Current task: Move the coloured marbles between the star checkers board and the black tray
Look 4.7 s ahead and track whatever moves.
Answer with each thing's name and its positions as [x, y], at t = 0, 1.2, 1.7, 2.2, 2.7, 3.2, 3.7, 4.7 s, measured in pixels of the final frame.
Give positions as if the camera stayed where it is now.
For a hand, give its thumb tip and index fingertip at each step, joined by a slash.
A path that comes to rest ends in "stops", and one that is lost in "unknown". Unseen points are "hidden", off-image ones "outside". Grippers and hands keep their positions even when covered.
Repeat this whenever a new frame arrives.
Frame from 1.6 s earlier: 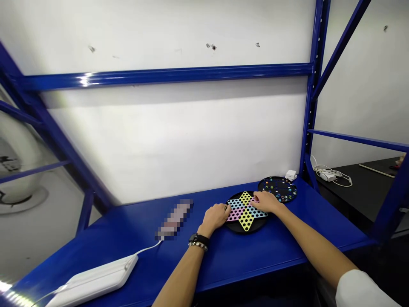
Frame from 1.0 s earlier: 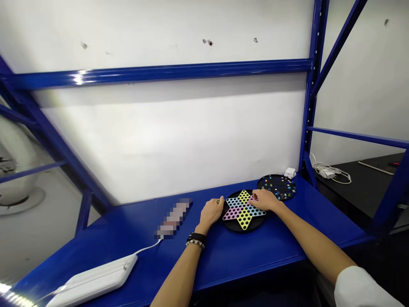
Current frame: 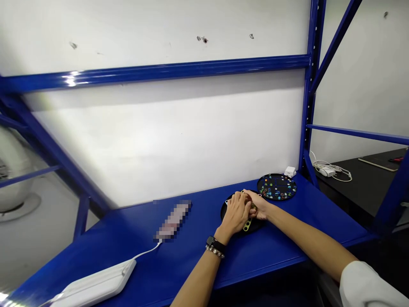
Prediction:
left hand: [249, 202]/[249, 201] [255, 210]/[258, 209] [251, 211]/[256, 211] [233, 204]/[233, 199] [230, 205]/[229, 198] stops

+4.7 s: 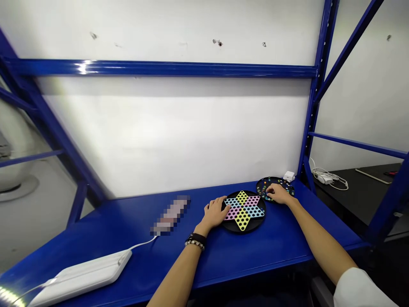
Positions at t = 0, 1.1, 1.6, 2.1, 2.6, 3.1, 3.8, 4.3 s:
right hand: [268, 194]/[266, 192] [261, 196]/[264, 199] [289, 186]/[287, 183] [289, 192]/[289, 191] [277, 190]/[277, 188] [261, 199]/[264, 203] [283, 196]/[280, 195] [272, 189]/[271, 190]

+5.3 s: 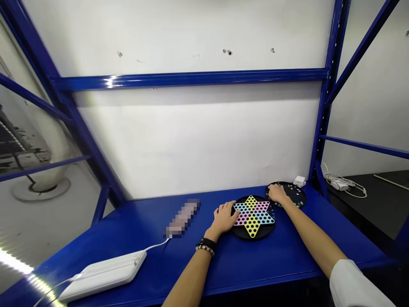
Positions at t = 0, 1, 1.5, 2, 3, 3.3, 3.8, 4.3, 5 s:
small white marble: hidden hidden hidden hidden hidden hidden [275, 204] [272, 201] [262, 197]
right hand: [271, 191]/[268, 191] [278, 188]/[275, 189] [275, 198]/[274, 197] [266, 210]/[267, 209] [278, 193]/[279, 196] [279, 193]/[278, 193] [278, 204]/[276, 204] [275, 203]/[273, 204] [263, 196]/[261, 196]

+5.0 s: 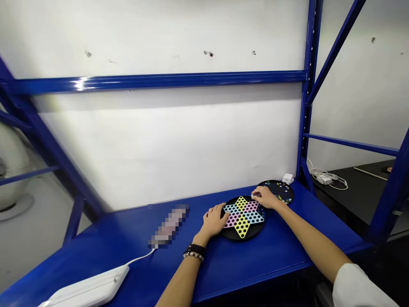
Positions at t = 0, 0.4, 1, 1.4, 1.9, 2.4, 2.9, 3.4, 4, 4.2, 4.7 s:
right hand: [253, 196]/[251, 196] [263, 193]/[263, 194] [289, 202]/[287, 200] [284, 197]/[284, 198] [284, 204]/[283, 202] [282, 203]/[282, 200] [250, 197]/[249, 196] [265, 188]/[263, 184] stops

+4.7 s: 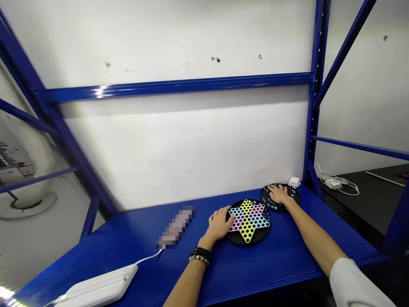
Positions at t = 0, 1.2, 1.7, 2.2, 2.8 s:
right hand: [271, 192]/[268, 187] [261, 205]/[254, 204] [286, 202]/[285, 201] [284, 202]/[285, 203] [278, 211]/[276, 209]

